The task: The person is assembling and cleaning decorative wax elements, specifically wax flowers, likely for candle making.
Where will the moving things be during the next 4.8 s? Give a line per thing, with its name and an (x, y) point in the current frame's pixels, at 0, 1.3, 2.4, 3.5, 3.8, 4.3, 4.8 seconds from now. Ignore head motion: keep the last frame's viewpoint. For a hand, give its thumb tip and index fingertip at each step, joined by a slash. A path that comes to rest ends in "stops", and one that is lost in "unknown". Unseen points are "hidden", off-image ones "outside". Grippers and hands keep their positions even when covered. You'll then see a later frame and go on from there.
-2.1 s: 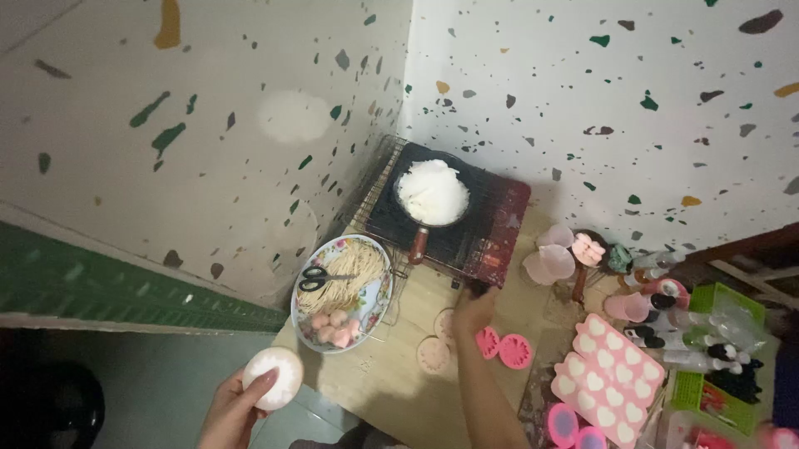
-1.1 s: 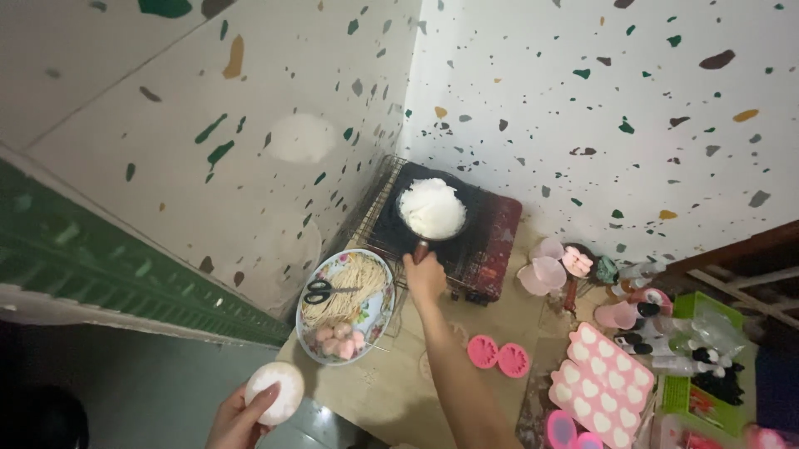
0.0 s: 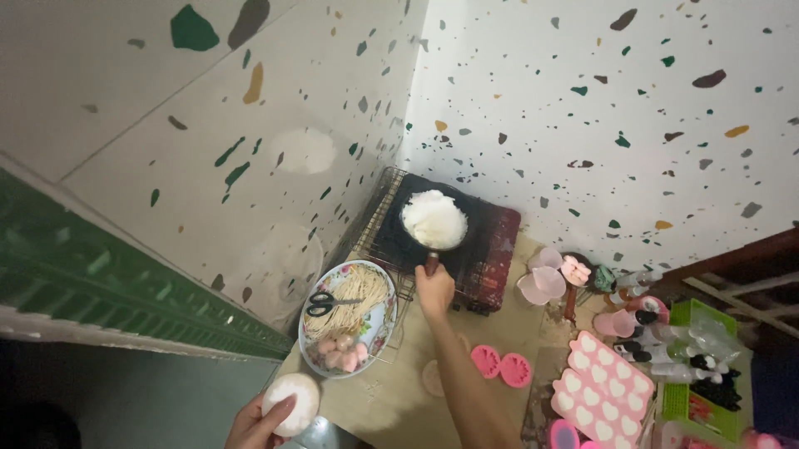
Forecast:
round beige silicone flower mold: (291, 403) (481, 409) (568, 420) (501, 293) (448, 200) (432, 191) (494, 267)
white wax daisy: (290, 404) (480, 411) (565, 426) (500, 295) (447, 203) (431, 193) (492, 273)
left hand: (291, 402)/(299, 395) (485, 408)/(489, 399) (574, 416)/(578, 414) (506, 290)/(505, 289) (453, 197)/(450, 196) (435, 189)/(429, 192) (495, 264)/(505, 262)
right hand: (420, 265)/(429, 273) (494, 424)/(491, 415) (589, 447)/(568, 444) (526, 310)/(509, 314) (466, 212)/(458, 223) (456, 207)/(456, 205) (514, 285)/(504, 282)

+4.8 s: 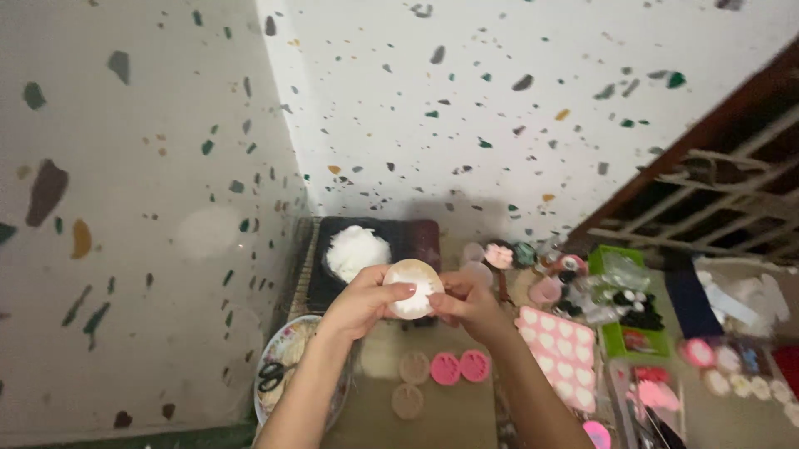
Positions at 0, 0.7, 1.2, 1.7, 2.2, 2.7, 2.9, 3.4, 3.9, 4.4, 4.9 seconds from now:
round beige silicone flower mold: (412, 288) (496, 369) (528, 383) (543, 390) (534, 408) (540, 426) (524, 390) (543, 405) (523, 407) (502, 395) (494, 391)
white wax daisy: (412, 294) (496, 379) (526, 390) (542, 396) (532, 416) (537, 432) (524, 399) (546, 410) (528, 409) (519, 412) (506, 409)
left hand: (410, 287)/(421, 280) (497, 364)/(508, 354) (535, 386)/(535, 370) (549, 402)/(547, 376) (538, 399)/(544, 397) (548, 424)/(547, 423) (539, 394)/(534, 388) (523, 387)/(531, 386) (499, 387)/(510, 388) (494, 398)/(499, 387) (484, 402)/(493, 385)
right hand: (433, 299)/(426, 297) (517, 395)/(513, 386) (546, 412)/(537, 404) (549, 426)/(542, 399) outside/(539, 419) outside/(537, 423) (548, 430)/(544, 391) (524, 438)/(610, 391) (505, 440)/(574, 384) (494, 434)/(526, 381) (492, 426)/(526, 386)

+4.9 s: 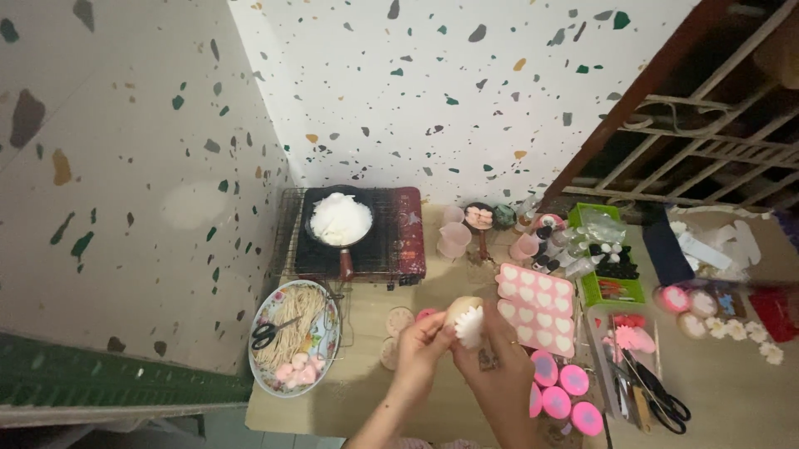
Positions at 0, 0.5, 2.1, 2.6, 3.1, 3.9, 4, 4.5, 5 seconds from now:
round beige silicone flower mold: (461, 314) (457, 320) (565, 332) (496, 354) (406, 382) (218, 446) outside (231, 448) (379, 273)
white wax daisy: (469, 326) (476, 324) outside (752, 381) (761, 359) stops
short candle wick: hidden hidden hidden hidden hidden hidden hidden (350, 383) (425, 374)
left hand: (453, 327)/(463, 314) (443, 331)/(453, 323) (548, 332)/(545, 325) unknown
right hand: (456, 341)/(487, 304) (461, 346)/(488, 310) (777, 355)/(727, 331) (713, 395)/(695, 389) (726, 370)/(722, 371) (370, 384)/(366, 382) (361, 382)/(358, 379) (353, 383)/(353, 380) (366, 378)/(362, 370)

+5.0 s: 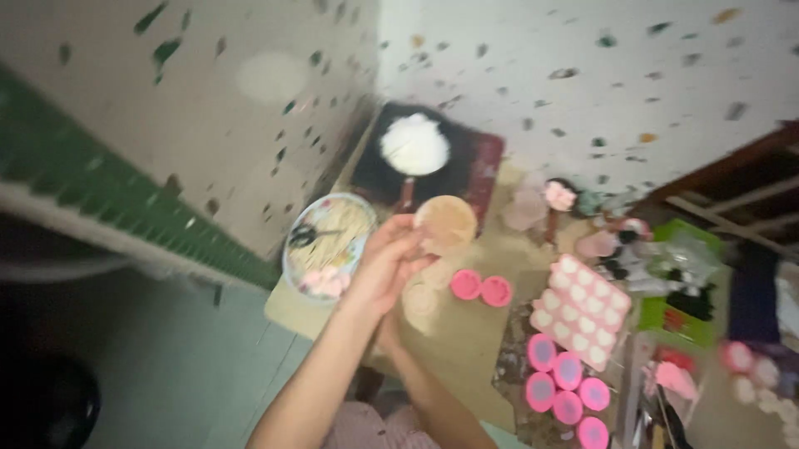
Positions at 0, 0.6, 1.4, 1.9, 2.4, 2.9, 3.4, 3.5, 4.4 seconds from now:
round beige silicone flower mold: (444, 224) (576, 313) (607, 358) (601, 354) (603, 363) (602, 362) (586, 359) (587, 358) (577, 369)
short candle wick: (448, 338) (660, 400) (694, 435) hidden hidden hidden hidden hidden hidden
left hand: (416, 235)/(417, 225) (558, 301)/(557, 286) (600, 365)/(597, 335) (590, 360)/(592, 329) (594, 373)/(594, 345) (596, 384)/(594, 358) (579, 358)/(585, 344) (574, 357)/(583, 341) (565, 363)/(569, 331)
right hand: (383, 316)/(382, 307) (589, 358)/(597, 346) (619, 384)/(628, 374) (601, 378)/(621, 377) (597, 386)/(615, 386) (592, 380)/(606, 381) (587, 374)/(595, 369) (584, 375)/(594, 371) (588, 385)/(588, 376)

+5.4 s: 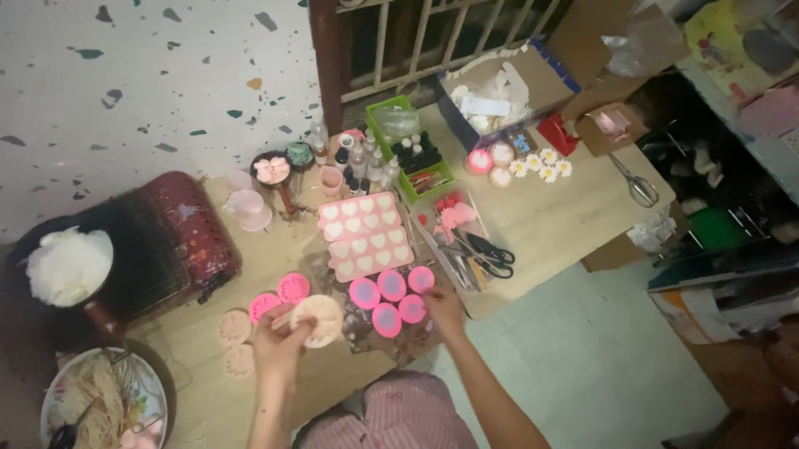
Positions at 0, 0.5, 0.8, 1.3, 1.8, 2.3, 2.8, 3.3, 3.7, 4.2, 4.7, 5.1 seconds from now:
round beige silicone flower mold: (317, 321) (354, 279) (369, 276) (371, 277) (373, 279) (373, 282) (373, 275) (372, 278) (368, 285) (363, 296) (312, 317) (296, 330)
thin wooden skewer: hidden hidden hidden (466, 281) (479, 300) (468, 313) (492, 289) (390, 270) (345, 262) (340, 269) (385, 287) (438, 264)
short candle wick: hidden hidden (361, 268) (338, 281) (334, 287) (336, 288) (337, 288) (336, 289) hidden hidden hidden hidden
left hand: (309, 325)/(291, 307) (341, 282)/(333, 268) (351, 280)/(344, 266) (361, 288)/(345, 268) (365, 291)/(346, 273) (357, 290)/(347, 274) (355, 280)/(348, 269) (363, 284)/(354, 274) (368, 287)/(355, 272) (348, 286)/(350, 278) (311, 325)/(312, 320) (297, 336)/(292, 342)
right hand: (427, 297)/(427, 290) (474, 264)/(483, 261) (486, 260)/(499, 255) (421, 285)/(441, 276) (406, 290)/(424, 286) (396, 294)/(410, 294) (418, 289)/(422, 283) (387, 288)/(382, 268) (375, 290)/(371, 273) (369, 291)/(372, 283) (375, 298)/(375, 289) (443, 297)/(445, 290)

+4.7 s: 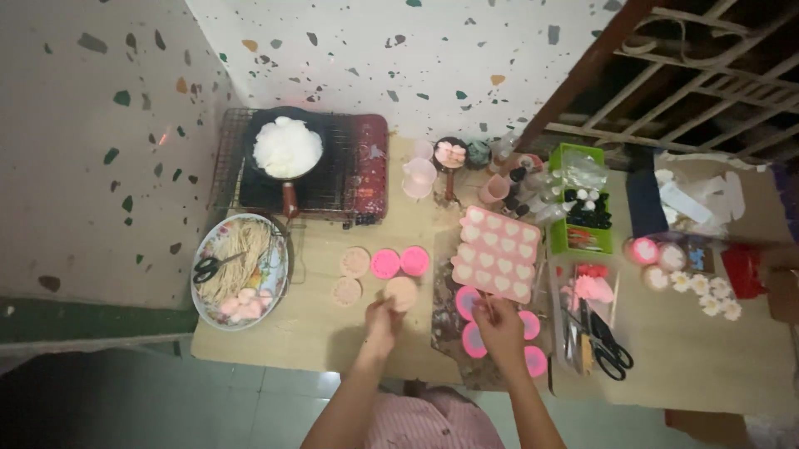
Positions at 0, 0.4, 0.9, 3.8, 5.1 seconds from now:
round beige silicone flower mold: (399, 293) (377, 295) (366, 293) hidden (429, 297)
thin wooden skewer: (488, 309) (539, 321) (591, 354) hidden hidden
round beige mold filled with white wax: (672, 257) (672, 257) (672, 257) (553, 288) (563, 280)
left hand: (396, 298)/(398, 296) (374, 300)/(367, 301) (357, 292)/(357, 292) (469, 298)/(471, 275) (589, 273)/(597, 271)
right hand: (475, 313)/(477, 305) (527, 353)/(531, 348) (576, 372)/(567, 377) (578, 285)/(581, 273) (622, 311)/(595, 294)

